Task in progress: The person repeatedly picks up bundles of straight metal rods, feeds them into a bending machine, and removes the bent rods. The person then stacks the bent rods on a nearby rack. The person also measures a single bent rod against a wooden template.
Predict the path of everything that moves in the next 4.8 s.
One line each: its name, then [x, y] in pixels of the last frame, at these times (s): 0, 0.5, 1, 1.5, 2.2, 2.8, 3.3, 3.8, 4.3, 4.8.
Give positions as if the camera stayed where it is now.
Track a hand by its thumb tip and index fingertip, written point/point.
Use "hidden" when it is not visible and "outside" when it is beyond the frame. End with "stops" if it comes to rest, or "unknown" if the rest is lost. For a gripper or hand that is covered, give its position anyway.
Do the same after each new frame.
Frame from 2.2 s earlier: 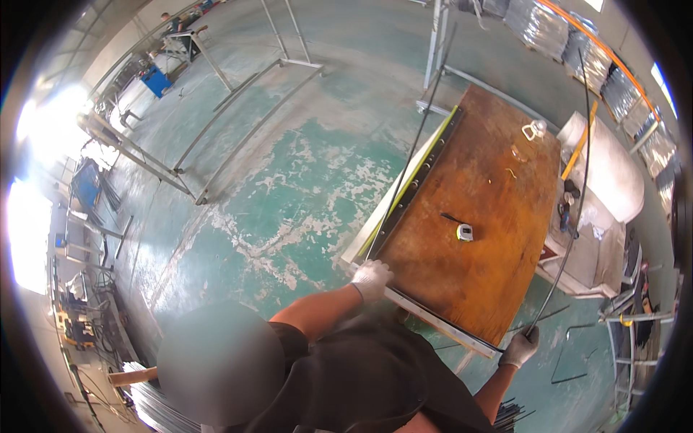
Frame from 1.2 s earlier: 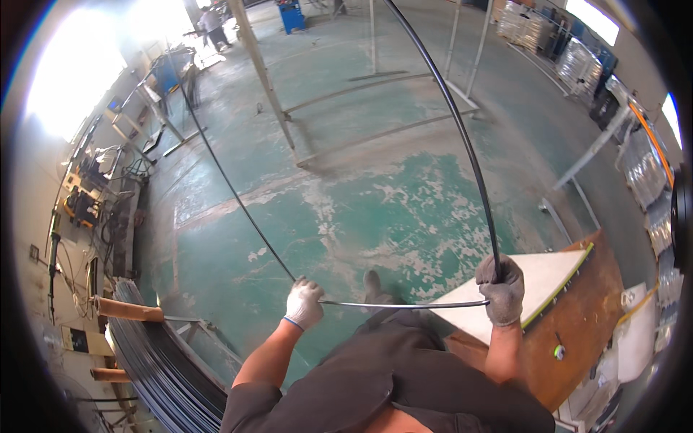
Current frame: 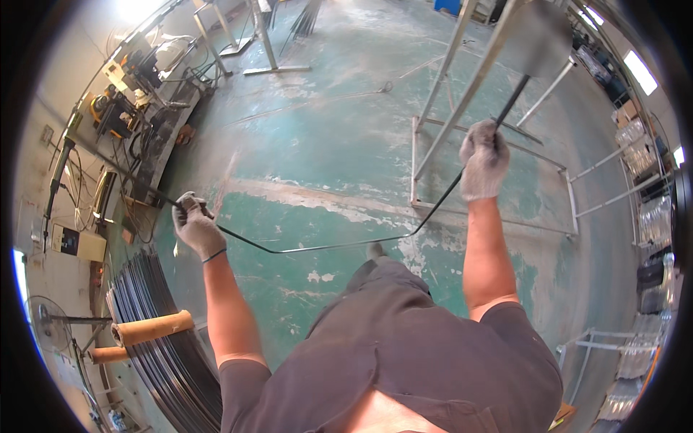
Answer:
U-shaped bent metal rod: [344, 245] [290, 119] [257, 86] [264, 70] [260, 6] outside outside hidden hidden hidden
left hand: [185, 196]/[192, 196] [180, 114]/[182, 115] [214, 99]/[215, 99] [222, 63]/[223, 63] outside outside [230, 0]/[229, 2] [241, 57]/[241, 57] [234, 101]/[235, 103] [215, 121]/[219, 126]
right hand: [488, 122]/[476, 137] [374, 37]/[370, 47] outside [319, 20]/[324, 17] outside outside outside [301, 19]/[308, 20] [228, 58]/[230, 60] [211, 101]/[215, 100]

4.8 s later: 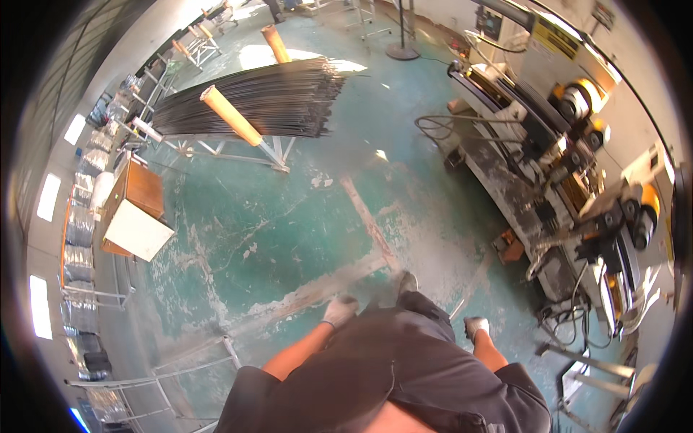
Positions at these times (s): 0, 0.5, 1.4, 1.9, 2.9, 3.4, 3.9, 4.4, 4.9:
small bundle of straight metal rods: hidden hidden hidden [250, 105] [264, 112] [268, 101] [374, 79] [471, 86] [535, 115]
left hand: [357, 303]/[354, 301] [316, 226]/[316, 225] [271, 174]/[273, 180] [276, 138]/[277, 141] [259, 106]/[263, 105] [279, 90]/[279, 92] [345, 42]/[350, 43] [393, 11]/[399, 14] [455, 43]/[459, 48]
right hand: [466, 319]/[464, 324] [394, 166]/[399, 166] [302, 113]/[308, 105] [305, 106]/[308, 106] [397, 117]/[409, 117] [422, 154]/[423, 152] [465, 162]/[476, 158] [547, 199]/[552, 198] [593, 184]/[592, 182]

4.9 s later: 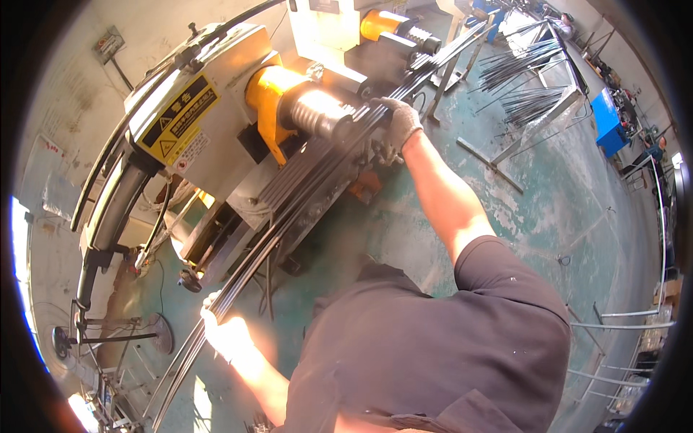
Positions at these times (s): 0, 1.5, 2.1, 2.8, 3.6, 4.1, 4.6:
small bundle of straight metal rods: [314, 184] [338, 144] [313, 166] [248, 237] [235, 257] [238, 253] [278, 211]
left hand: [203, 310]/[207, 302] [195, 283]/[201, 273] [232, 243]/[243, 244] [162, 377]/[160, 368] [150, 398]/[151, 391] [149, 394]/[149, 391] [158, 395]/[152, 390]
right hand: [380, 104]/[373, 104] [381, 80]/[379, 82] [378, 83]/[372, 93] [406, 139]/[393, 150] [412, 240]/[410, 233] [402, 242]/[400, 239] [379, 240]/[378, 243]

